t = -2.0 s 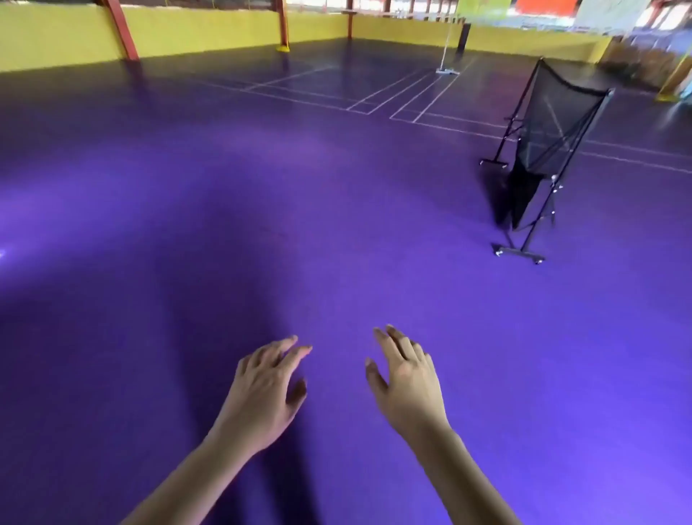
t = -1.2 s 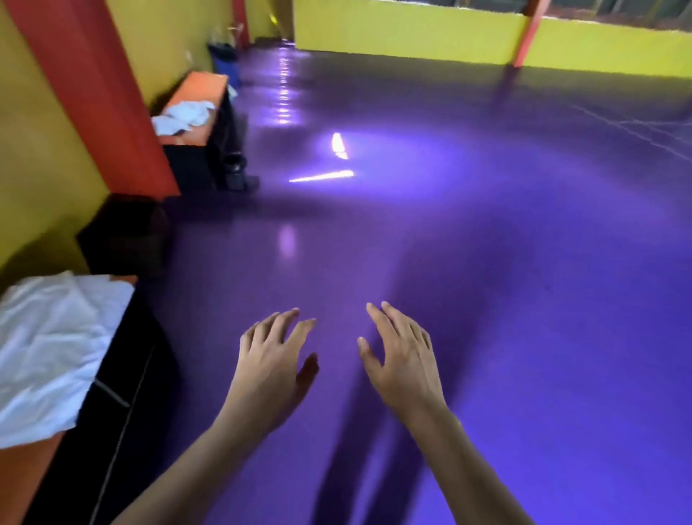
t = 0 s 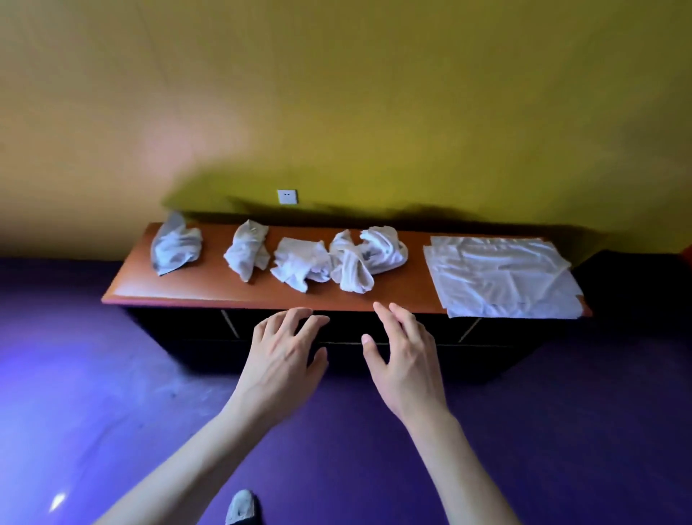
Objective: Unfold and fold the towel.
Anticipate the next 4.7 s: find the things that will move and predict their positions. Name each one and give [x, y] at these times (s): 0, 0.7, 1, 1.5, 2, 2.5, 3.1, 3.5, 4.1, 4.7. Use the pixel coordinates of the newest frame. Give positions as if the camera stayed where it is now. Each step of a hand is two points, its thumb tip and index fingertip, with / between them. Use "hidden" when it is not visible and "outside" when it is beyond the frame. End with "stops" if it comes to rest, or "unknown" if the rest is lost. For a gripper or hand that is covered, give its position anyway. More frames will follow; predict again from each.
white towel with black code label: [500, 275] [500, 275] [500, 275] [500, 275] [500, 275] [500, 275] [482, 273] [492, 253] [495, 246] [515, 266]
left hand: [322, 353]/[322, 324] [182, 295]/[192, 280] [244, 274]/[252, 261] [401, 266]/[404, 256] [439, 255]/[442, 246] [433, 261]/[430, 252] [426, 247]/[420, 248] unknown
right hand: [369, 337]/[380, 306] [219, 283]/[233, 260] [279, 270]/[292, 251] [444, 269]/[451, 254] [471, 272]/[478, 261] [436, 297]/[445, 292] [454, 288]/[453, 287] [489, 262]/[486, 261] [494, 246]/[492, 245] [568, 255]/[568, 251]

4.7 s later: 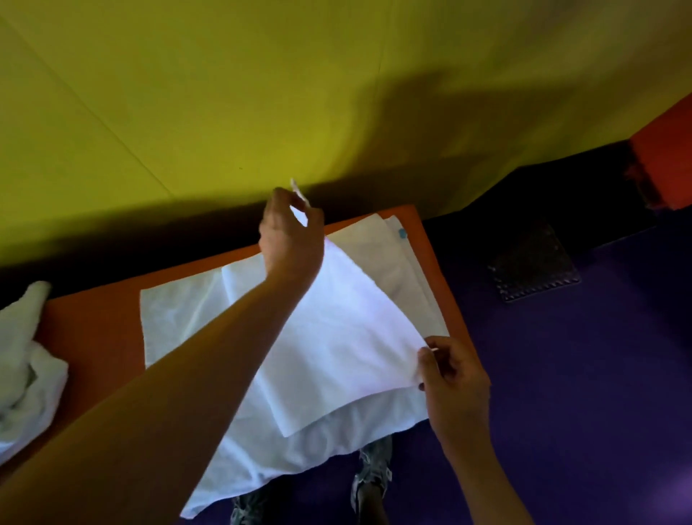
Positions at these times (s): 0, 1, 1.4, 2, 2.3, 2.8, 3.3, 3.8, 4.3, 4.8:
white towel with black code label: [341, 325] [340, 311] [345, 315] [357, 335] [344, 307] [328, 291] [328, 293] [337, 267] [371, 271] [373, 269]
left hand: [309, 206]/[304, 207] [303, 400]/[283, 402] [285, 411]/[284, 411] [291, 440]/[292, 443] [264, 396]/[267, 385] [235, 294]/[232, 300] [268, 345]/[250, 352] [369, 303]/[358, 295] [370, 306]/[366, 287] [356, 285]/[346, 286]
right hand: [424, 351]/[421, 346] [449, 341]/[453, 335] [406, 362]/[397, 381] [455, 351]/[458, 355] [444, 296]/[444, 286] [393, 229]/[388, 226] [361, 301]/[359, 292] [334, 271]/[336, 264] [398, 255]/[404, 242] [401, 270]/[408, 273]

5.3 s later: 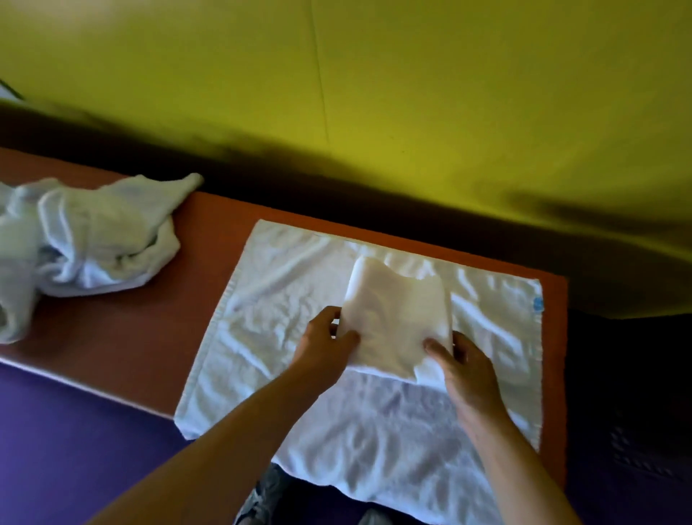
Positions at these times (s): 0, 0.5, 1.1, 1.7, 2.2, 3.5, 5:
white towel with black code label: [396, 320] [234, 273] [209, 248] [201, 245] stops
white towel with blue tag: [357, 401] [357, 401] [357, 401] [347, 348] [338, 349] [354, 351] [458, 400]
left hand: [355, 330]/[353, 317] [185, 283]/[184, 269] [160, 253]/[155, 230] [229, 365]/[221, 355] [227, 364]/[239, 354] [255, 230]/[256, 234] [394, 423]/[388, 409]
right hand: [424, 342]/[427, 342] [255, 296]/[255, 291] [229, 272]/[239, 263] [262, 287]/[280, 278] [260, 269]/[273, 273] [269, 424]/[275, 401] [532, 512]/[546, 514]

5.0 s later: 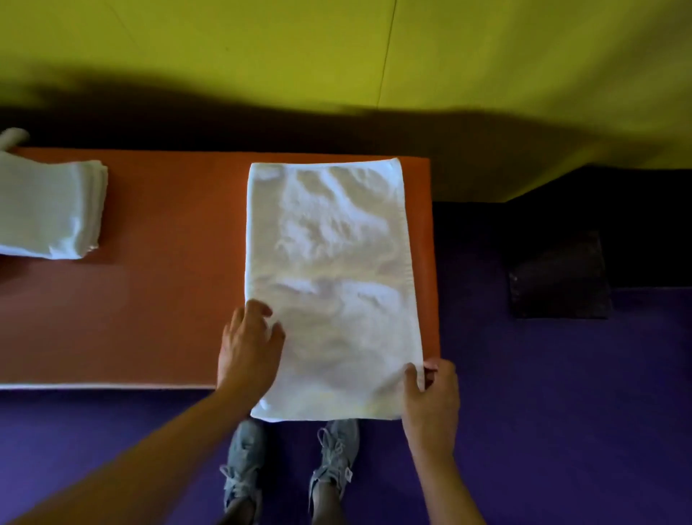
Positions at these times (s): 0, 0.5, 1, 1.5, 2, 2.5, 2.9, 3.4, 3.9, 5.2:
white towel with blue tag: [333, 290] [328, 297] [312, 346] [304, 303] [312, 264] [315, 265] [316, 267] [313, 265] [265, 255] [373, 218]
left hand: [279, 327]/[270, 316] [261, 413]/[256, 419] [217, 477]/[215, 464] [196, 352]/[201, 347] [222, 197]/[223, 204] [251, 293]/[230, 267] [261, 324]/[268, 297] [259, 324]/[268, 294] [206, 299]/[217, 281] [351, 255]/[352, 214]
right hand: [410, 364]/[423, 363] [396, 394]/[404, 417] [397, 455]/[400, 438] [421, 340]/[407, 329] [388, 202]/[389, 205] [377, 272]/[400, 269] [366, 285]/[373, 293] [354, 288]/[359, 289] [220, 286]/[232, 258] [383, 219]/[393, 190]

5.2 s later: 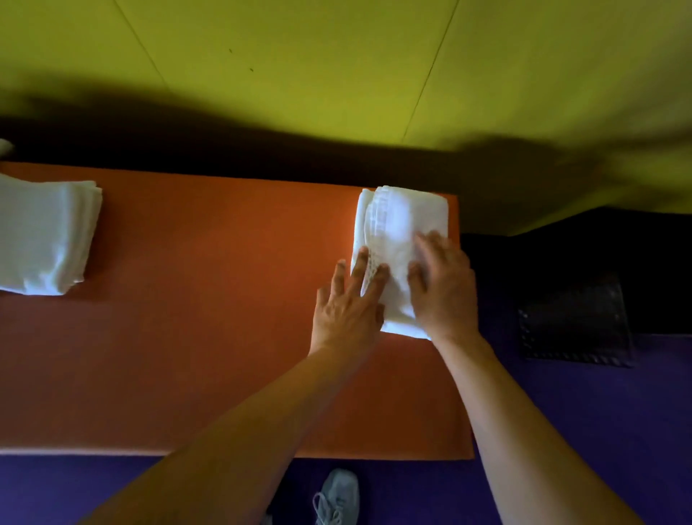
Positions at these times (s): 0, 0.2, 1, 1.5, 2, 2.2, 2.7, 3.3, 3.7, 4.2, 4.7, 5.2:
white towel with black code label: [43, 236] [43, 236] [43, 236] [43, 230] [84, 253] [166, 248] [269, 234] [259, 225] [265, 229] stops
left hand: [380, 301]/[383, 255] [378, 303]/[382, 261] [77, 306]/[76, 259] outside [17, 272]/[1, 229] [93, 263]/[95, 222] [214, 252]/[213, 217] [107, 262]/[111, 232] outside outside outside outside
right hand: [416, 262]/[427, 231] [409, 267]/[420, 235] [142, 259]/[151, 217] [24, 241]/[76, 221] [83, 235]/[96, 239] [162, 235]/[179, 238] [278, 237]/[308, 202] [182, 231]/[196, 193] outside outside outside outside

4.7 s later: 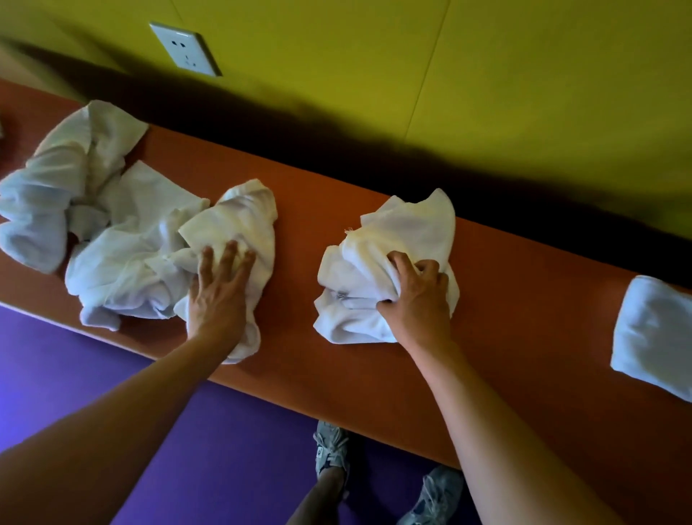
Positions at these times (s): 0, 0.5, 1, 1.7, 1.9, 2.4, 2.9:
white towel with embossed lettering: [384, 271] [408, 290] [410, 316] [465, 432] [514, 448] hidden hidden
twisted white towel: [229, 265] [229, 299] stops
crumpled white towel: [132, 249] [113, 248] stops
left hand: [236, 304]/[245, 252] [389, 279]/[376, 247] [426, 342]/[440, 344] unknown
right hand: [381, 301]/[396, 259] [387, 326]/[410, 285] [458, 346]/[476, 288] outside outside unknown

